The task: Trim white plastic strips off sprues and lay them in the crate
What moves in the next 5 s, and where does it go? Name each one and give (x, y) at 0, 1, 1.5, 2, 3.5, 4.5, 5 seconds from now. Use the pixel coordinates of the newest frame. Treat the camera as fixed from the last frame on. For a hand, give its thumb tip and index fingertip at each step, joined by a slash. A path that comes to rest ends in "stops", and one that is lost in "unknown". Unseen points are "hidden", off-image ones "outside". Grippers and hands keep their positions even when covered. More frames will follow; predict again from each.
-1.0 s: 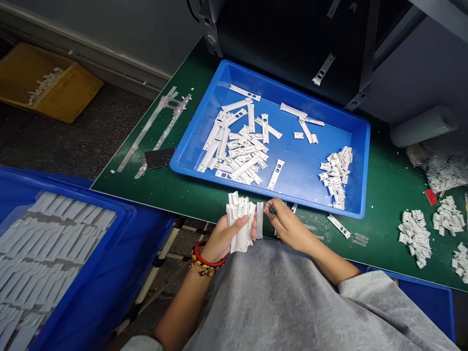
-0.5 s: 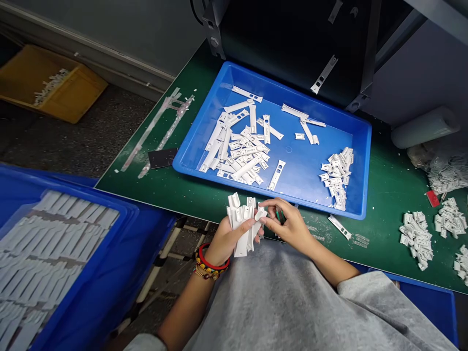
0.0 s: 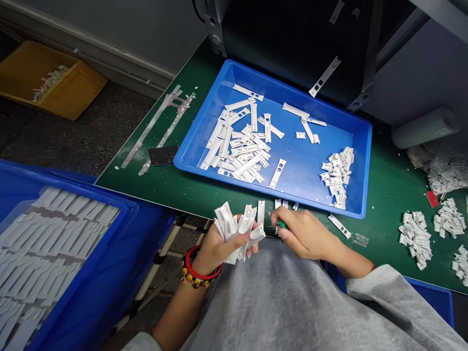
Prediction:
bunch of white plastic strips: (238, 231) (237, 232) (239, 231) (240, 230) (241, 233) (245, 225) (227, 216)
green craft knife: (279, 226) (279, 216) (278, 235) (281, 231) (298, 209) (285, 220) (284, 221)
left hand: (254, 233)/(256, 232) (252, 236)/(254, 235) (255, 235)/(258, 233) (258, 231)/(259, 230) (258, 235)/(261, 234) (261, 228)/(260, 231) (241, 206)/(240, 205)
right hand: (274, 231)/(270, 230) (281, 219)/(270, 220) (264, 241)/(272, 242) (262, 242)/(263, 232) (272, 229)/(256, 220) (268, 222)/(260, 214) (275, 210)/(271, 206)

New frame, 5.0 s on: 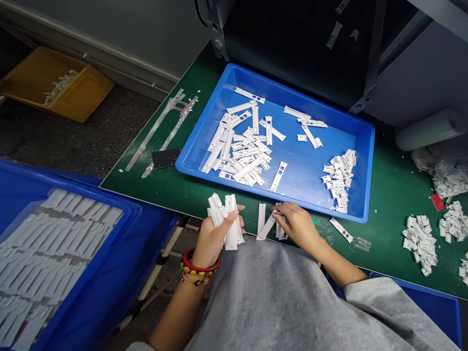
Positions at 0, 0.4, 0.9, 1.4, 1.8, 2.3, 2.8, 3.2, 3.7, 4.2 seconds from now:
bunch of white plastic strips: (227, 220) (235, 221) (240, 230) (240, 238) (242, 239) (240, 238) (243, 239) (243, 243) (243, 237) (238, 237)
green craft knife: (283, 226) (282, 227) (280, 228) (282, 236) (287, 234) (279, 235) (279, 239) (281, 241) (283, 239) (283, 239)
left hand: (241, 210)/(240, 208) (251, 217)/(248, 221) (260, 231)/(255, 235) (263, 237)/(255, 246) (262, 241)/(259, 246) (257, 237)/(256, 242) (260, 239)/(260, 243) (262, 251)/(262, 240) (259, 241)/(261, 232) (254, 244)/(261, 240)
right hand: (275, 214)/(271, 209) (278, 220)/(272, 208) (278, 229)/(277, 233) (276, 235)/(277, 241) (274, 242)/(275, 242) (282, 230)/(276, 240) (267, 245)/(282, 252) (266, 247)/(282, 255) (269, 245)/(285, 246) (267, 247)/(280, 249)

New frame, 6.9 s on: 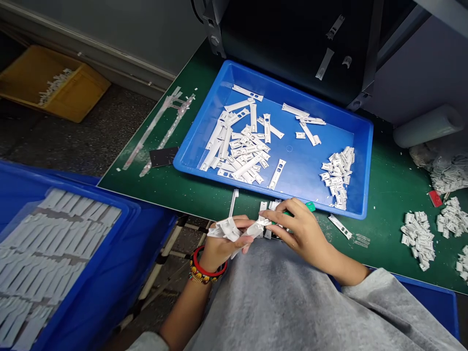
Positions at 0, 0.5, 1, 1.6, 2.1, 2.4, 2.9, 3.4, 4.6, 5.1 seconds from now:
bunch of white plastic strips: (233, 230) (232, 233) (235, 235) (236, 231) (236, 231) (236, 230) (217, 197) (230, 219) (250, 224) (250, 226)
green craft knife: (300, 210) (271, 230) (273, 231) (281, 229) (277, 232) (274, 233) (273, 232) (264, 218) (298, 215) (270, 224)
left hand: (255, 236)/(252, 247) (255, 238)/(259, 234) (261, 247)/(262, 230) (255, 236)/(261, 243) (253, 235)/(257, 244) (254, 232)/(255, 242) (220, 199)/(217, 197) (240, 217)/(239, 216) (253, 224)/(251, 225) (250, 223)/(252, 219)
right hand: (268, 228)/(257, 217) (274, 226)/(265, 234) (262, 235)/(275, 245) (262, 238)/(282, 238) (260, 242)/(276, 245) (259, 240)/(271, 248) (257, 244)/(274, 241) (266, 223)/(259, 224) (266, 219)/(258, 212) (267, 224)/(272, 236)

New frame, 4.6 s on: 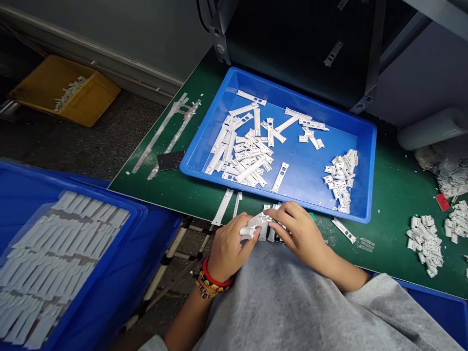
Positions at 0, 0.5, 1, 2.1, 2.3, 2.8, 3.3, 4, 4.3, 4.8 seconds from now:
bunch of white plastic strips: (254, 227) (254, 229) (256, 230) (253, 237) (252, 231) (245, 205) (257, 227) (258, 228) stops
green craft knife: (301, 218) (274, 227) (276, 228) (283, 233) (280, 233) (283, 226) (273, 223) (273, 229) (274, 230) (286, 213)
left hand: (257, 227)/(255, 228) (254, 226)/(256, 222) (256, 232)/(254, 217) (267, 245)/(257, 251) (265, 235)/(257, 243) (248, 207)/(248, 202) (257, 232)/(262, 221) (259, 234)/(265, 221) stops
right hand: (270, 222)/(262, 215) (271, 227)/(276, 239) (265, 229)/(280, 240) (269, 241)/(289, 243) (266, 239)/(286, 242) (270, 229)/(286, 232) (273, 226)/(265, 228) (275, 232)/(265, 231) (275, 231)/(262, 225) (288, 217)/(276, 218)

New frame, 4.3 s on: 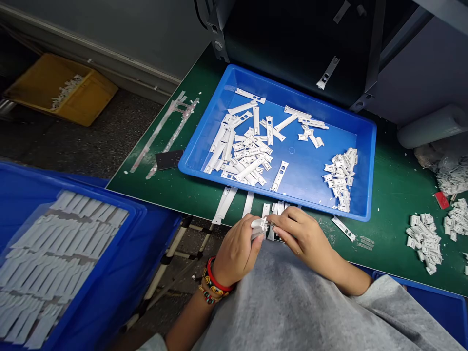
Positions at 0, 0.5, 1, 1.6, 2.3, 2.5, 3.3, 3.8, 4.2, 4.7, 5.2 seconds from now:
bunch of white plastic strips: (259, 227) (261, 227) (263, 228) (264, 227) (258, 243) (260, 245) (255, 246) (248, 244) (252, 244) (252, 253) (254, 252)
green craft knife: (273, 229) (286, 212) (278, 231) (277, 228) (287, 226) (285, 230) (279, 234) (274, 237) (275, 244) (283, 247) (280, 247)
left hand: (260, 235)/(263, 220) (259, 231)/(265, 219) (263, 234)/(267, 219) (263, 233)/(267, 219) (261, 237)/(270, 253) (261, 243)/(271, 261) (257, 237)/(267, 246) (256, 240)/(264, 242) (258, 235)/(266, 244) stops
right hand: (274, 229)/(262, 223) (288, 215)/(276, 216) (265, 233)/(279, 243) (264, 232)/(281, 241) (271, 233)/(291, 234) (270, 238)/(289, 240) (278, 233)/(277, 244) (279, 242)/(264, 248) (280, 253)/(265, 257) (274, 261)/(265, 256) (280, 247)/(281, 258)

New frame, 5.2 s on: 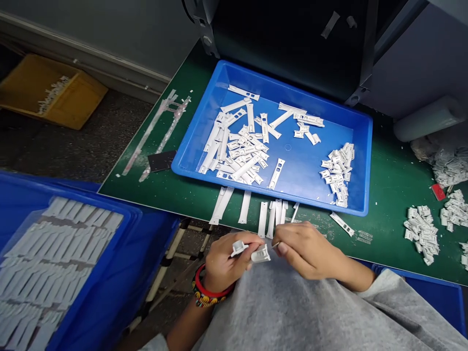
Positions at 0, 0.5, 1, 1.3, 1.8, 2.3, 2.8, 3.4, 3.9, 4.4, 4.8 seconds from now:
bunch of white plastic strips: (250, 252) (250, 251) (243, 241) (252, 243) (258, 240) (258, 240) (218, 203) (259, 217) (256, 215) stops
green craft knife: (276, 246) (276, 253) (281, 243) (282, 232) (282, 239) (280, 239) (306, 219) (282, 216) (292, 215) (301, 214) (306, 216)
left hand: (255, 239)/(264, 246) (252, 240)/(262, 243) (256, 253)/(252, 240) (255, 246)/(259, 249) (264, 243)/(262, 248) (264, 243)/(256, 253) (230, 208)/(213, 203) (264, 215)/(241, 193) (242, 204)/(238, 195) (247, 150)/(253, 143) (242, 146)/(250, 144)
right hand: (276, 246)/(279, 256) (263, 263)/(286, 263) (263, 260)/(286, 254) (266, 243)/(286, 243) (267, 247)/(285, 247) (264, 252)/(285, 250) (297, 222)/(302, 219) (275, 220)/(278, 207) (293, 217)/(290, 207) (302, 214)/(295, 210) (313, 120)/(309, 115)

